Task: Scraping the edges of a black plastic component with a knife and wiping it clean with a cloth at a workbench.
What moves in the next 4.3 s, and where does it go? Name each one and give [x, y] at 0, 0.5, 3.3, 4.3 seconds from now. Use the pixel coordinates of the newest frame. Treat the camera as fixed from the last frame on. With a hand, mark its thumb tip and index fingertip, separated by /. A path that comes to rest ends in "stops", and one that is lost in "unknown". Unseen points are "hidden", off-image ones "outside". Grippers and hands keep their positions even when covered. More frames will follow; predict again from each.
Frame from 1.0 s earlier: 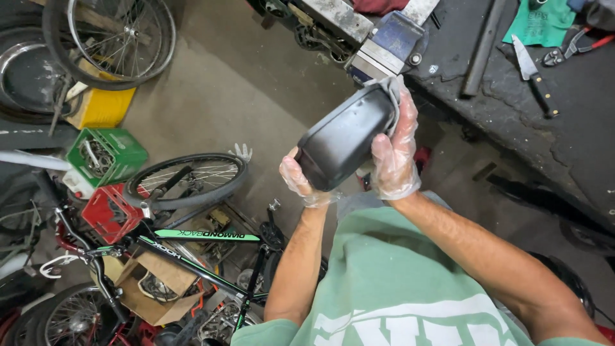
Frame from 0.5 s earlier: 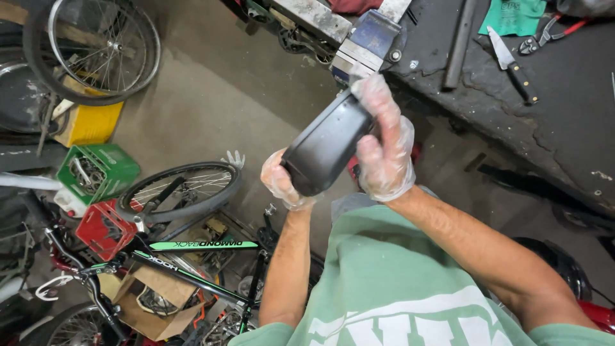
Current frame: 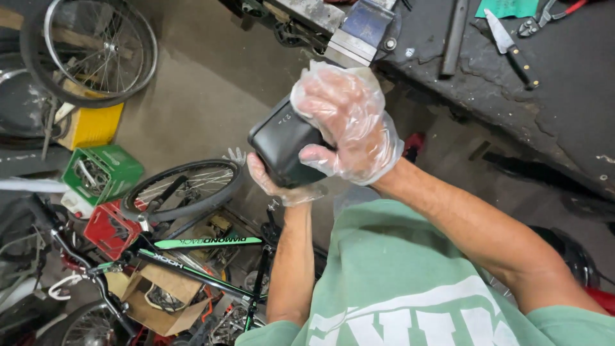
black plastic cover: [288, 144] [295, 131] [332, 134] [349, 135]
grey cloth: [332, 71] [340, 106] hidden [408, 76]
left hand: [308, 150]/[257, 159] [277, 154]/[261, 146] [281, 144]/[285, 176] [297, 146]/[303, 169]
right hand: [298, 169]/[295, 109] [337, 138]/[343, 104] [368, 140]/[368, 67] unknown

